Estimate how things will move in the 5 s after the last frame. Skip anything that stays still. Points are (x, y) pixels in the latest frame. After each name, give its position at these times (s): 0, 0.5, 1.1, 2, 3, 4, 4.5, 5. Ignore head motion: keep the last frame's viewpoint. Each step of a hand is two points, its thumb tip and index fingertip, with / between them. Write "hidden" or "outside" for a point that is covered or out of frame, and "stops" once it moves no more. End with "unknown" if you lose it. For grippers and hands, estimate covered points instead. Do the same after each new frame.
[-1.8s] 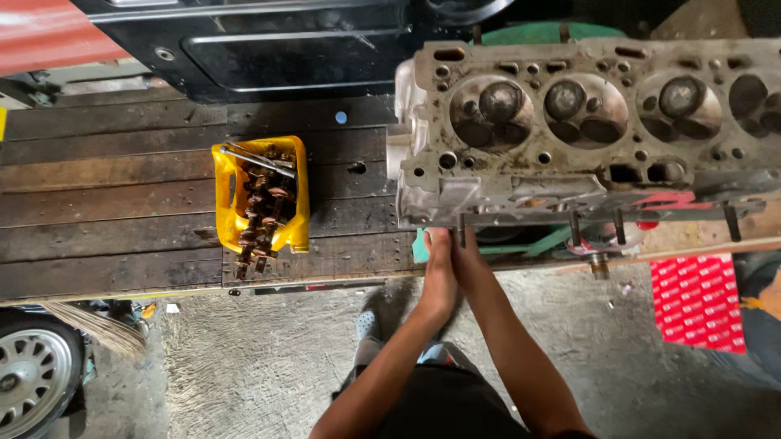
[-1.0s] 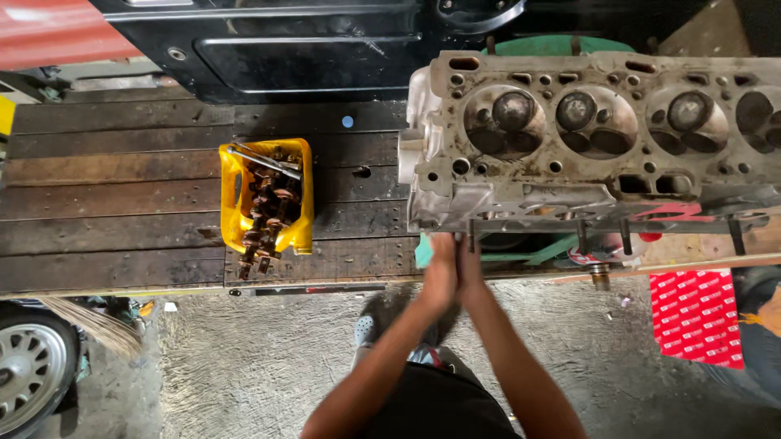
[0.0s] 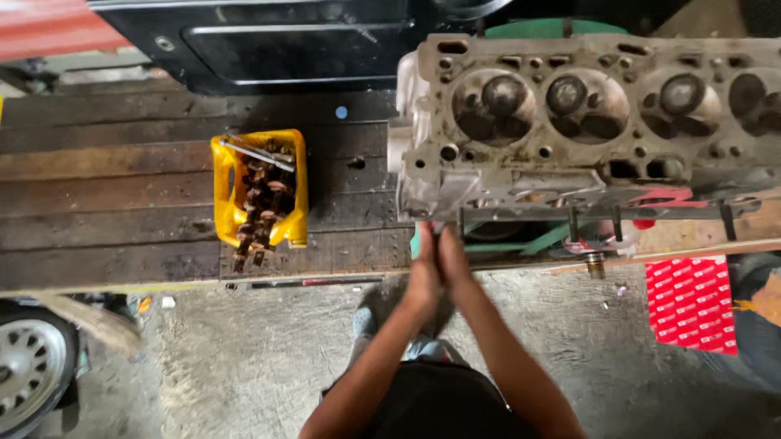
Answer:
grey rubber hose: hidden (420, 244) (447, 235) (447, 228) (435, 237) (447, 230) (436, 241) (423, 237)
round-headed engine valve: (504, 94) (499, 102) (503, 97) (502, 92) (505, 102) (496, 99) (485, 107) (478, 97)
left hand: (412, 234)/(427, 226) (410, 229)/(423, 238) (425, 232)/(429, 224) (423, 233)/(429, 211) (401, 218)/(398, 198) (433, 245)/(428, 225) (409, 244)/(434, 238) (402, 235)/(410, 236)
right hand: (444, 236)/(424, 233) (439, 257)/(422, 242) (447, 247)/(425, 234) (452, 217)/(423, 218) (446, 245)/(431, 231) (450, 230)/(425, 230) (434, 243)/(416, 252) (438, 254)/(417, 244)

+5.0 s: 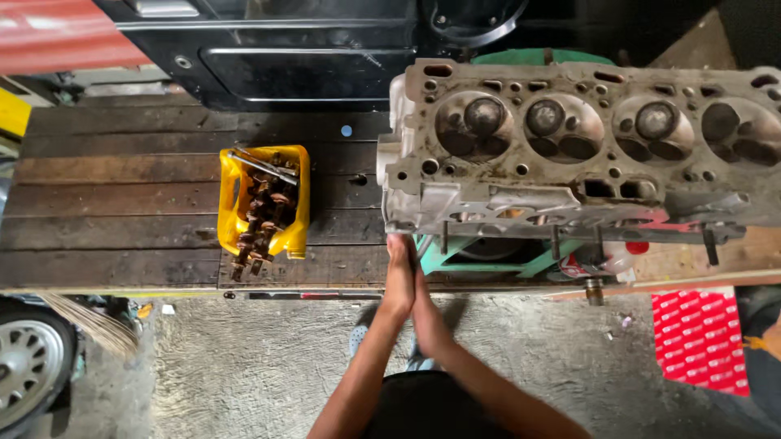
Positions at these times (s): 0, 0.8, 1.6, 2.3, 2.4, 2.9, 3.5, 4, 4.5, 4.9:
grey rubber hose: (422, 248) (438, 245) (420, 246) (415, 249) (417, 258) (427, 254) (419, 247) (430, 244) (444, 241) (440, 248)
round-headed engine valve: (484, 116) (509, 113) (498, 116) (490, 115) (489, 122) (489, 119) (487, 115) (498, 120) (499, 113) (489, 122)
left hand: (401, 242)/(410, 246) (421, 229)/(418, 208) (395, 222)/(400, 206) (378, 231)/(373, 203) (389, 220)/(374, 195) (403, 237)/(420, 229) (401, 231)/(418, 219) (409, 222)/(418, 215) (415, 243)/(425, 215) (418, 248)/(418, 223)
right hand: (435, 265)/(416, 254) (453, 245)/(428, 237) (438, 248)/(410, 248) (435, 256)/(410, 253) (428, 266)/(409, 254) (445, 237)/(429, 229) (431, 252)/(411, 249) (439, 261)/(413, 260) (446, 248)/(423, 244) (438, 255)/(418, 251)

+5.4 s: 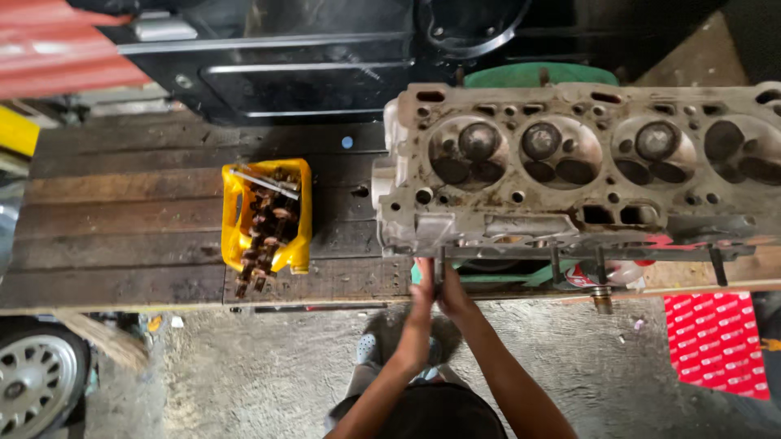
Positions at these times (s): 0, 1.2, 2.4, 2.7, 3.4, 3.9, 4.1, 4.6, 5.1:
grey rubber hose: (437, 273) (424, 271) (420, 267) (435, 273) (440, 265) (428, 268) (438, 264) (426, 267) (427, 270)
round-headed engine valve: (478, 140) (484, 140) (484, 140) (485, 140) (488, 135) (492, 139) stops
left hand: (414, 287)/(422, 263) (401, 262)/(419, 248) (405, 254)/(422, 251) (411, 275)/(431, 255) (418, 257)/(422, 246) (427, 247)/(425, 238) (405, 245)/(419, 233) (401, 249)/(433, 242) (394, 254)/(407, 236)
right hand: (444, 258)/(425, 256) (435, 271)/(416, 264) (426, 271)/(409, 270) (438, 255)/(426, 255) (442, 256)/(419, 259) (447, 256)/(428, 244) (442, 255)/(414, 257) (442, 256)/(421, 251) (441, 253)/(410, 251)

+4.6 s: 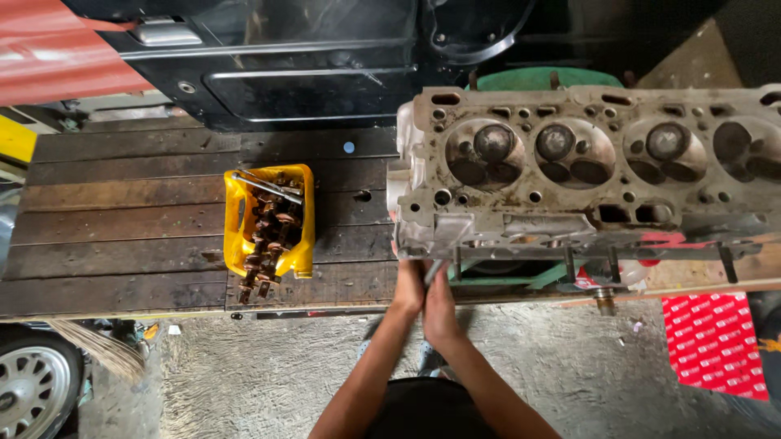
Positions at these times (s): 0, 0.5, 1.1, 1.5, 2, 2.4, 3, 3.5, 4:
grey rubber hose: (433, 271) (434, 273) (427, 275) (441, 267) (437, 269) (433, 270) (452, 263) (446, 268) (446, 270)
left hand: (409, 253)/(439, 246) (402, 258)/(414, 240) (399, 270)/(425, 265) (406, 272)/(434, 254) (428, 236)/(442, 229) (427, 254)/(446, 249) (421, 258)/(436, 252) (422, 275)/(428, 249) (414, 272)/(400, 259)
right hand: (448, 260)/(427, 255) (448, 257)/(416, 255) (446, 268)/(419, 264) (438, 262)/(417, 260) (453, 250)/(438, 242) (454, 258)/(440, 248) (442, 256)/(418, 256) (439, 266)/(412, 265) (435, 271)/(413, 264)

